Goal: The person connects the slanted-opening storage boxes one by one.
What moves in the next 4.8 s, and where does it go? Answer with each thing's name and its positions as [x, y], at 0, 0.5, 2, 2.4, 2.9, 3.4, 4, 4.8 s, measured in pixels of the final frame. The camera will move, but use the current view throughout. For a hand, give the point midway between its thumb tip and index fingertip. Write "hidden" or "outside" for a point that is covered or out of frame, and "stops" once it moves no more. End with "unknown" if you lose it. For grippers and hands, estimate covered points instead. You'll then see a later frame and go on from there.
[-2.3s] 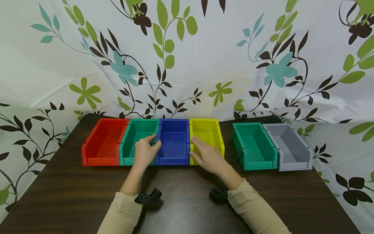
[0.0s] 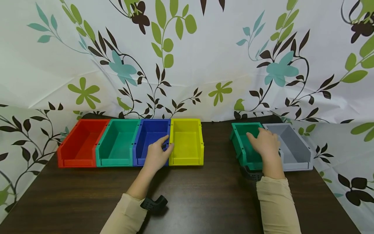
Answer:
connected red, green and blue storage boxes: [118, 142] [115, 142] [111, 140] stops
yellow storage box: [186, 142] [183, 142] [178, 141] stops
green storage box: [251, 146] [238, 144] [217, 134] [214, 135] stops
left hand: [169, 140] [164, 140] [158, 140] stops
right hand: [254, 131] [246, 129] [232, 129] [229, 128] [228, 128] [228, 127] [209, 134] [195, 142]

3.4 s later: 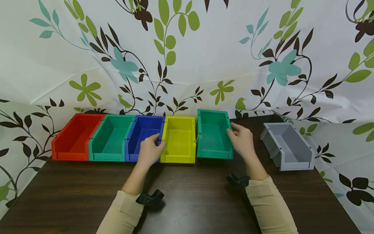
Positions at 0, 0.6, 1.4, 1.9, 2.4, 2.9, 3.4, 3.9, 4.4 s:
right hand: [229, 126] [211, 132] [196, 140] [196, 142] [195, 144] [195, 145] [194, 146] [194, 148] [201, 146]

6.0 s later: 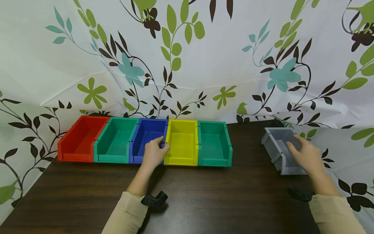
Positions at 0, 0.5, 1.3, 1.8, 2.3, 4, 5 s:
gray storage box: [288, 151] [288, 151] [258, 138] [250, 138] [249, 138] [247, 143] [250, 137]
right hand: [294, 139] [310, 151] [278, 141] [268, 139] [263, 135] [256, 136] [264, 134]

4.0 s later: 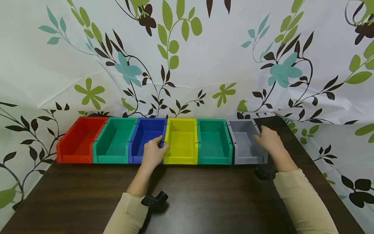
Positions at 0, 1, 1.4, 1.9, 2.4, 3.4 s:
right hand: [257, 134] [265, 131] [265, 132] [258, 128] [241, 125] unknown

